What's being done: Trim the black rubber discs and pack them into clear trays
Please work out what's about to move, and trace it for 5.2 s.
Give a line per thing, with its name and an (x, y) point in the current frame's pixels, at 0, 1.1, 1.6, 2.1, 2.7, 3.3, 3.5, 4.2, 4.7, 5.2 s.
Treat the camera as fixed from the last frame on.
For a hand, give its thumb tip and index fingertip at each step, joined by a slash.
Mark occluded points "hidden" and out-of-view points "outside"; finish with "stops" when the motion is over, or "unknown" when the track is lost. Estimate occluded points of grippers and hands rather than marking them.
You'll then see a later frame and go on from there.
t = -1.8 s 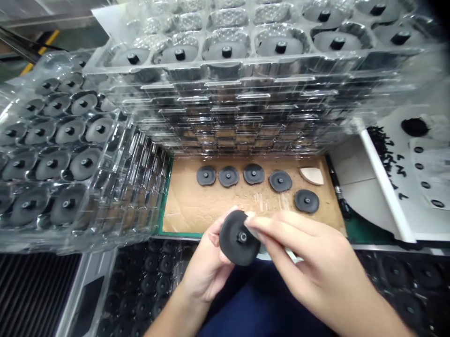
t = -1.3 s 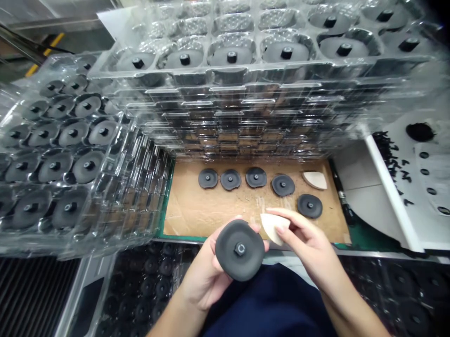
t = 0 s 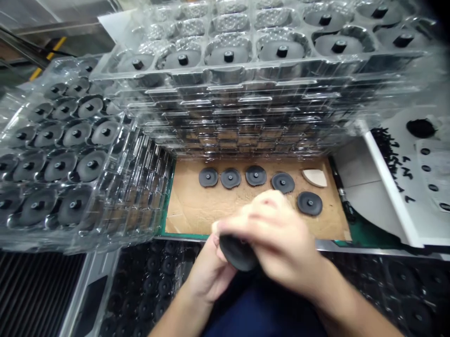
black rubber disc: hidden (233, 234) (233, 245) (240, 243) (229, 233) (223, 223) (222, 222) (233, 238) (235, 238) (236, 241)
cream wedge-shaped sponge: hidden (247, 255) (269, 202) (284, 217) (282, 243) (264, 218) (267, 218) (251, 238) (286, 244) (279, 240)
right hand: (245, 231)/(225, 234) (251, 250)/(233, 250) (270, 205)/(258, 198) (282, 226)/(269, 213) (274, 241)/(261, 234) (267, 217)/(261, 210) (263, 225)/(263, 212) (251, 233)/(232, 229) (284, 242)/(276, 230) (276, 237)/(267, 224)

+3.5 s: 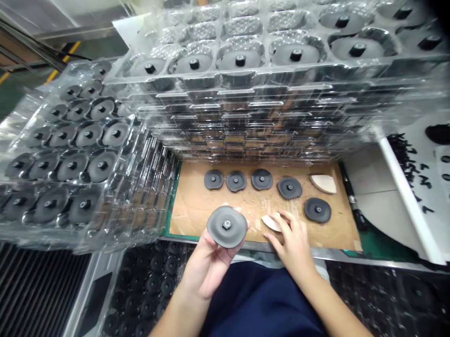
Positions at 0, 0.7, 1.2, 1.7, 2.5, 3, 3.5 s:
black rubber disc: (227, 227) (239, 245) (242, 245) (242, 248) (246, 238) (235, 224) (233, 231)
cream wedge-shaped sponge: (272, 223) (258, 246) (294, 253) (285, 248) (243, 235) (267, 229) (241, 257)
left hand: (208, 229)/(222, 200) (237, 258)/(241, 216) (233, 271)/(236, 217) (234, 270)/(235, 217) (243, 263)/(239, 217) (230, 234)/(231, 203) (242, 238)/(237, 211)
right hand: (268, 229)/(268, 216) (258, 241)/(238, 236) (292, 251)/(284, 238) (282, 244)/(273, 230) (271, 257)/(247, 251) (271, 226)/(263, 221) (238, 247)/(220, 241)

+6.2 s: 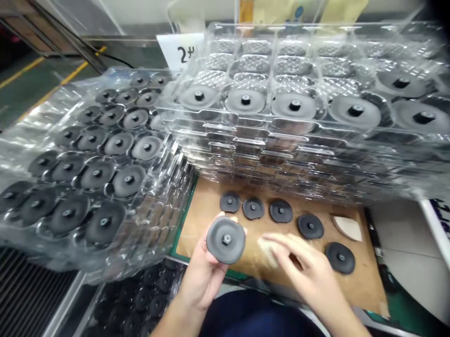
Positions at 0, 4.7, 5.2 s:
clear plastic tray: (39, 126) (18, 136) outside
left hand: (218, 249)/(219, 217) outside unknown

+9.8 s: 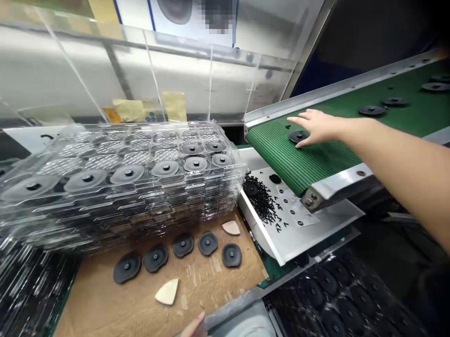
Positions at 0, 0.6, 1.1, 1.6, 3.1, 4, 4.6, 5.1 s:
cream wedge-shaped sponge: (167, 292) (167, 292) (167, 292) (167, 292) outside (191, 318) (127, 328) outside
black rubber disc: (299, 137) (287, 160) (248, 219) outside outside outside outside outside
right hand: (289, 132)/(304, 127) (283, 173)/(280, 161) (248, 209)/(254, 218) (134, 316)/outside outside (186, 326)/(175, 322) (147, 324)/(131, 325) outside

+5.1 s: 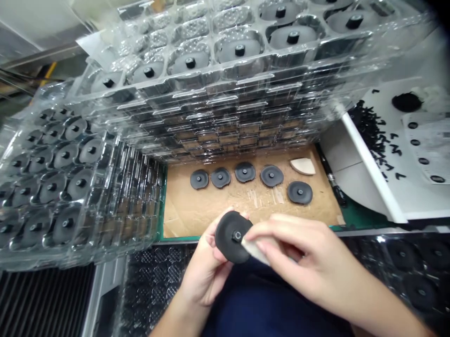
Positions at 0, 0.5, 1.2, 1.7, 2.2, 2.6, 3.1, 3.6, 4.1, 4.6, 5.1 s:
cream wedge-shaped sponge: (256, 250) (200, 266) (248, 214) (195, 226) (203, 246) (256, 226) (235, 223) (238, 216) (242, 209) (196, 251) (221, 202)
black rubber disc: (235, 237) (238, 233) (214, 221) (213, 239) (214, 232) (222, 241) (232, 248) (223, 240) (214, 231) (202, 235) (200, 238)
left hand: (229, 247)/(231, 210) (221, 245)/(233, 221) (195, 225)/(214, 205) (205, 242)/(212, 214) (206, 256)/(231, 216) (197, 255)/(224, 215) (224, 259)/(238, 223) unknown
right hand: (256, 244)/(242, 247) (224, 241)/(205, 254) (251, 216)/(244, 208) (203, 233)/(189, 228) (220, 240)/(204, 249) (254, 222)/(245, 216) (233, 235)/(212, 239) (229, 227)/(206, 234) (244, 210)/(232, 197) (210, 254)/(192, 251) (228, 198)/(215, 195)

